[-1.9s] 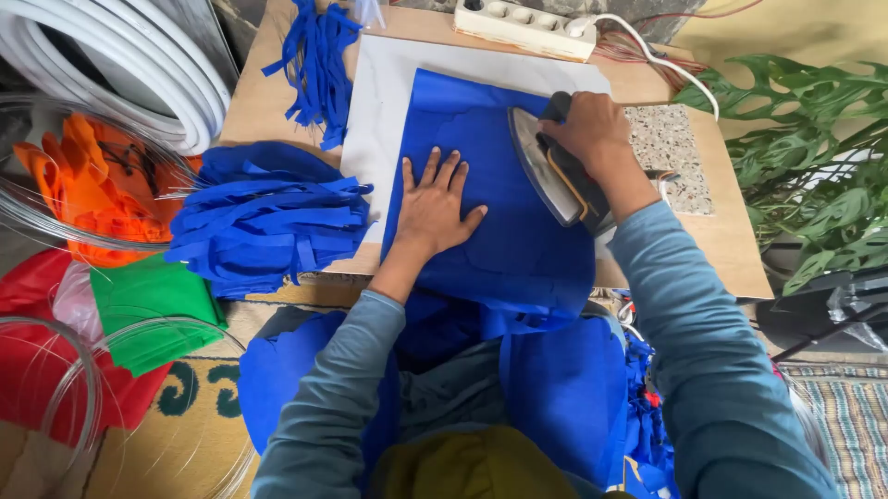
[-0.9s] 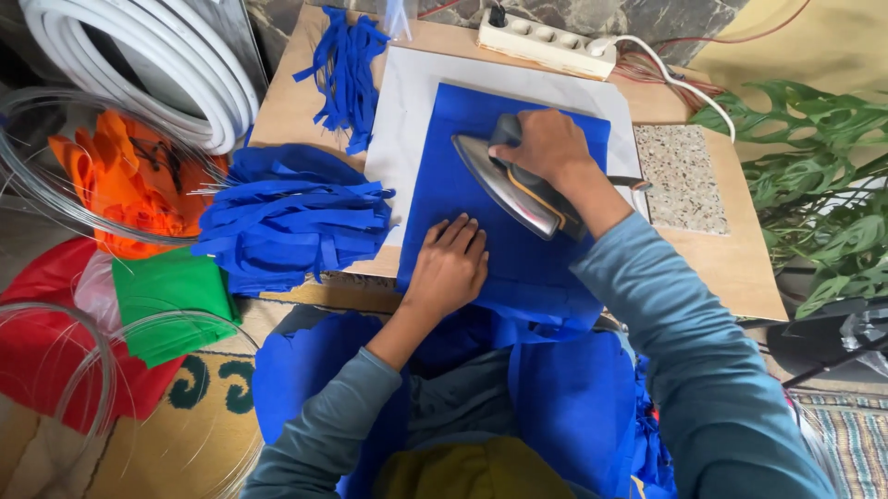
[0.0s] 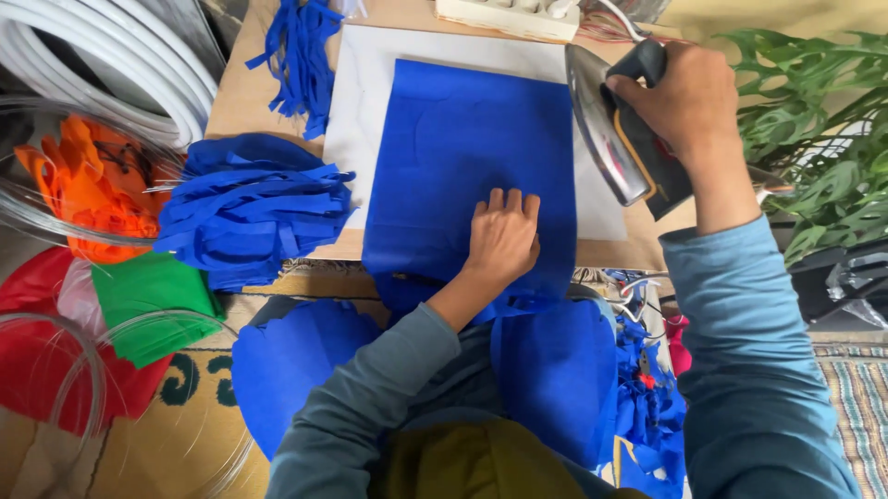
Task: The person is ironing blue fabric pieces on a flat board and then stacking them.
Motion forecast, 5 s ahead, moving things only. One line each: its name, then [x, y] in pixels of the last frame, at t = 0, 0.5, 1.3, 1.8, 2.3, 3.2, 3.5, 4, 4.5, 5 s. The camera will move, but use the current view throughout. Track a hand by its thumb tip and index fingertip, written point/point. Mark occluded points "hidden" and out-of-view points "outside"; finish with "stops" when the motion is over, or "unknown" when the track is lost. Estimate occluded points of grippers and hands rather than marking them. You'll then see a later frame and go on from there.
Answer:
grey electric iron: [635, 132] [699, 149] [647, 140] [503, 153] [535, 135] [526, 144] [472, 168] [530, 172] [515, 187] [560, 182]
blue scalloped fabric petal: [486, 180] [506, 169] [483, 154] [462, 182] stops
left hand: [521, 229]/[525, 210] [557, 152]/[565, 149] [405, 137]/[408, 119] [443, 176]/[419, 143] [443, 177]/[416, 144] [410, 207]/[395, 174] [422, 214]/[397, 183] [418, 215]/[394, 182] [426, 211]/[399, 176] [470, 180]/[450, 145]
right hand: [619, 84]/[654, 57] [703, 102]/[750, 101] [634, 94]/[676, 73] [470, 116]/[498, 96] [507, 95]/[539, 83] [494, 107]/[527, 88] [440, 134]/[461, 110] [499, 146]/[522, 120] [488, 159]/[514, 136] [535, 145]/[571, 134]

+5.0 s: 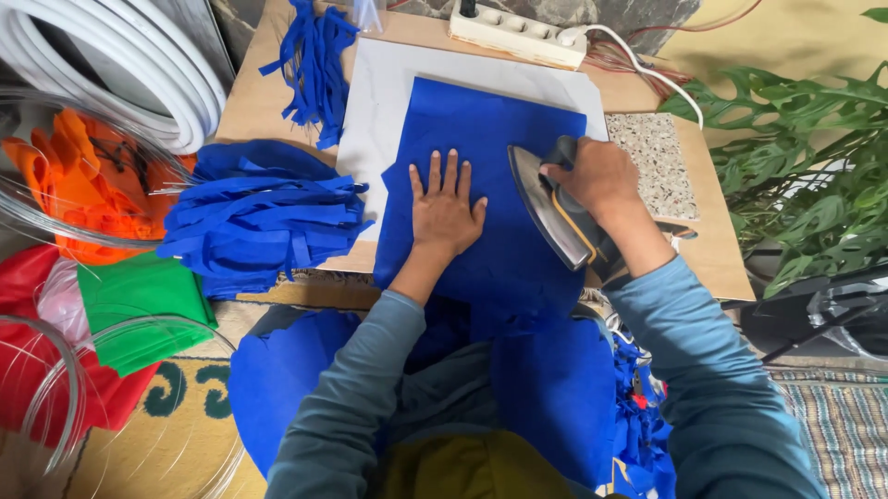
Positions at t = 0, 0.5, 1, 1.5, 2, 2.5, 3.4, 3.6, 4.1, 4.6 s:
grey electric iron: [566, 205] [583, 191] [672, 180] [663, 179] [663, 166] stops
blue scalloped fabric petal: [475, 201] [475, 201] [475, 201] [495, 192] [491, 170] [381, 223] [280, 389] [291, 357] stops
left hand: [483, 201]/[464, 165] [484, 199]/[465, 166] [459, 158]/[444, 125] [455, 152]/[443, 143] [475, 157]/[491, 140] [332, 280]/[327, 236] [238, 440]/[232, 417] [231, 424]/[201, 401] [432, 357]/[442, 334] [538, 344]/[550, 319]
right hand: [547, 169]/[581, 160] [566, 150]/[601, 143] [679, 140]/[707, 146] [668, 136]/[707, 122] [556, 264]/[533, 255] [434, 283]/[428, 268] [341, 405]/[342, 389] [416, 374]/[413, 336] [567, 319]/[570, 306] [591, 317]/[589, 322]

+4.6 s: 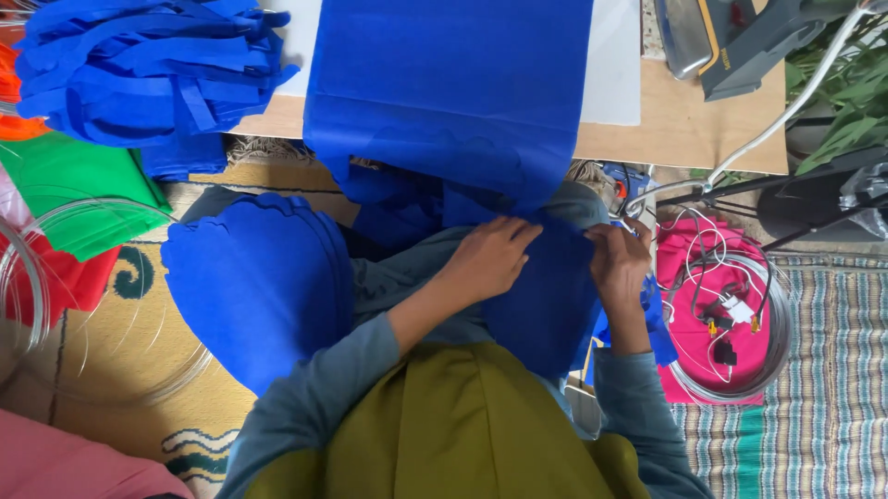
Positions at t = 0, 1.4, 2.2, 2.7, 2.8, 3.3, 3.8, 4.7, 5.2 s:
grey electric iron: [721, 35] [721, 35] [708, 24] outside outside [502, 37] outside [492, 19] outside
blue scalloped fabric petal: [544, 294] [506, 57] [452, 11] stops
left hand: [524, 255]/[541, 228] outside [463, 128]/[443, 68] [438, 132]/[419, 86] [435, 130]/[418, 87] [427, 136]/[419, 98] [430, 136]/[426, 93] [422, 106]/[418, 64] [425, 103]/[423, 67]
right hand: [591, 226]/[588, 232] outside outside outside outside outside outside outside outside

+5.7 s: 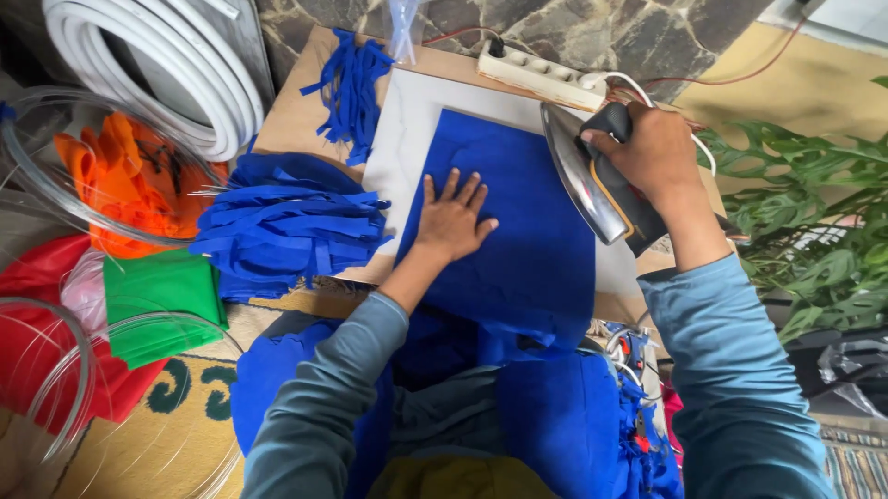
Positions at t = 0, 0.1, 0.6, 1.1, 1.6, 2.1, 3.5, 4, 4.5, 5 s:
grey electric iron: [604, 177] [596, 186] [522, 234] [523, 255] [523, 279] [604, 287] [559, 211] [560, 191] [580, 202] [599, 224]
left hand: [494, 221]/[482, 190] [486, 207]/[470, 178] [445, 159]/[433, 137] [456, 160]/[445, 154] [452, 170]/[440, 162] [486, 224]/[470, 187] [487, 213]/[468, 190] [510, 206]/[491, 176] stops
right hand: [593, 139]/[626, 128] [585, 149]/[617, 138] [499, 202]/[523, 189] [496, 234]/[516, 217] [507, 266]/[520, 255] [589, 267]/[593, 248] [539, 179]/[563, 167] [547, 153]/[577, 145] [569, 163]/[602, 160] [587, 186]/[618, 187]

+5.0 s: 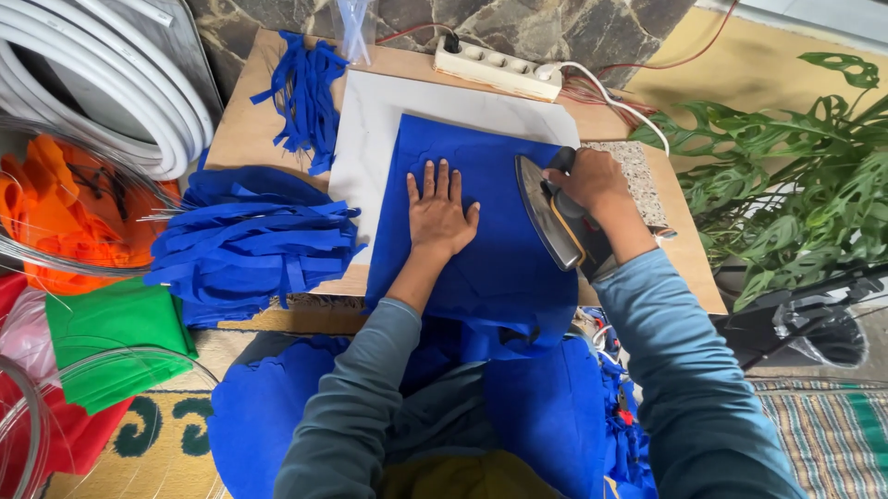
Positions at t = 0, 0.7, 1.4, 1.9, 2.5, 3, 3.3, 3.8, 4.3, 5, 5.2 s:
grey electric iron: [563, 211] [521, 224] [525, 245] [529, 264] [566, 290] [674, 288] [700, 284] [710, 306] [683, 287] [488, 222] [471, 239]
blue scalloped fabric petal: [483, 222] [483, 222] [483, 222] [483, 222] [498, 216] [486, 181] [513, 143] [481, 195] [489, 215] [471, 209] [471, 209]
left hand: [475, 205]/[454, 174] [439, 195]/[431, 171] [429, 192]/[426, 169] [432, 185]/[426, 167] [431, 185]/[400, 160] [402, 108]/[392, 120] [482, 45]/[462, 60] [527, 193]/[515, 194] [532, 191]/[506, 198] [425, 281]/[426, 275] [425, 284]/[425, 280]
right hand: [549, 174]/[578, 173] [502, 188]/[529, 180] [505, 219]/[528, 208] [513, 257]/[522, 238] [547, 284]/[557, 261] [664, 272]/[669, 247] [700, 271]/[720, 249] [706, 287]/[729, 272] [676, 266]/[690, 250] [471, 206]/[493, 184] [454, 224]/[473, 205]

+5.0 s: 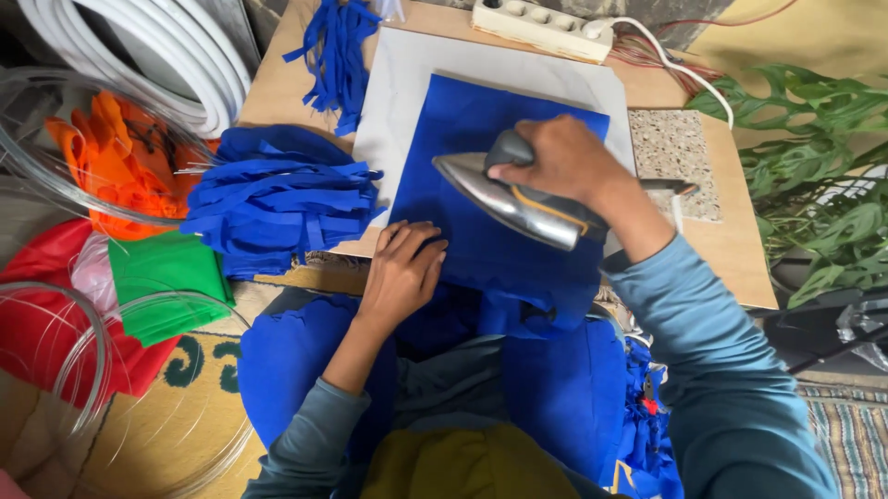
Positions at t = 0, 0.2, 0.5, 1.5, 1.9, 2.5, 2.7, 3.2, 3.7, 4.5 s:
grey electric iron: [516, 194] [497, 212] [496, 219] [516, 180] [558, 162] [543, 150] [562, 166] [586, 180] [619, 195] [585, 204]
left hand: [444, 251]/[446, 245] [443, 253]/[444, 249] [451, 256]/[451, 242] [476, 199]/[461, 173] [481, 206]/[465, 174] [496, 172]/[484, 138] [492, 175]/[477, 143] stops
right hand: [499, 176]/[526, 154] [480, 195]/[503, 175] [479, 202]/[495, 175] [493, 151]/[521, 133] [532, 140]/[562, 125] [523, 112]/[550, 101] [537, 131]/[569, 119] [570, 143]/[605, 137] [601, 157]/[636, 151] [571, 165]/[609, 162]

